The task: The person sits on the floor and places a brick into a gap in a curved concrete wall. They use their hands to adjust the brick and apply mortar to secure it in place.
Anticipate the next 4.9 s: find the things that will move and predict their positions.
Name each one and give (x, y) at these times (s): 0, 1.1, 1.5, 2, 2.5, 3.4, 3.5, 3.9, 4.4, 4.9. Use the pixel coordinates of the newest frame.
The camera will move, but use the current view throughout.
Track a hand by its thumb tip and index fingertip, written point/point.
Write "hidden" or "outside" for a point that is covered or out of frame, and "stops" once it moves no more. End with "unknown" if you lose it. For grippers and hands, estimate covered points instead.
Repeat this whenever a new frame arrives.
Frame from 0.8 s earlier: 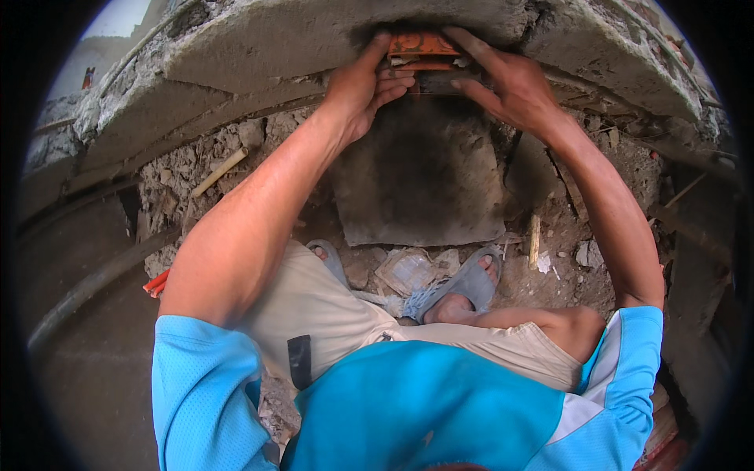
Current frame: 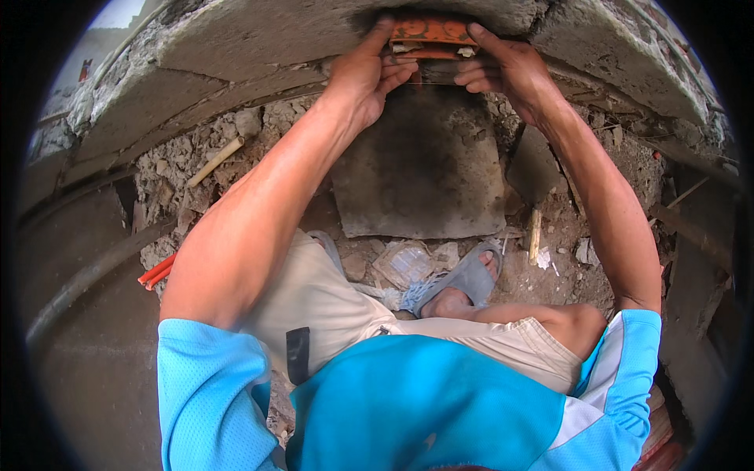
left hand: (386, 23)/(402, 39) (378, 20)/(400, 39) (380, 21)/(404, 44) (383, 20)/(404, 53) (338, 117)/(334, 113) (335, 248)/(330, 241) (336, 263)/(329, 259) (331, 265)/(326, 261) (276, 156)/(261, 148) (303, 156)/(286, 144)
right hand: (471, 28)/(466, 48) (480, 36)/(474, 65) (485, 35)/(471, 63) (479, 110)/(494, 120) (479, 130)/(486, 128) (436, 173)/(441, 165) (435, 175)/(439, 166) (421, 163)/(424, 151) (426, 167)/(422, 150) (424, 182)/(412, 171)

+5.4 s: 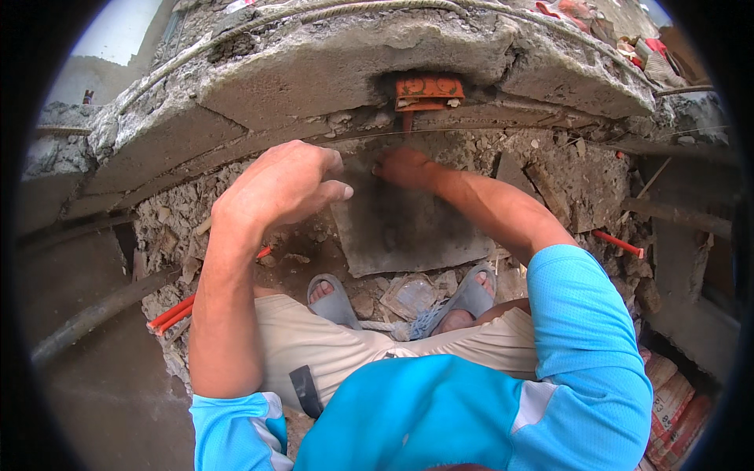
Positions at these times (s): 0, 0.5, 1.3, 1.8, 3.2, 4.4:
small grey concrete chunk: hidden hidden hidden (416, 164) (399, 195) (419, 92)
left hand: (342, 193)/(327, 178) (339, 181)/(324, 159) (359, 187)/(345, 162) (341, 191)/(327, 172) (384, 206)/(372, 162) (412, 90)/(398, 92)
right hand: (392, 175)/(385, 170) (408, 177)/(398, 168) (419, 216)/(414, 199) (408, 182)/(408, 164) (404, 210)/(396, 190) (428, 92)/(431, 93)

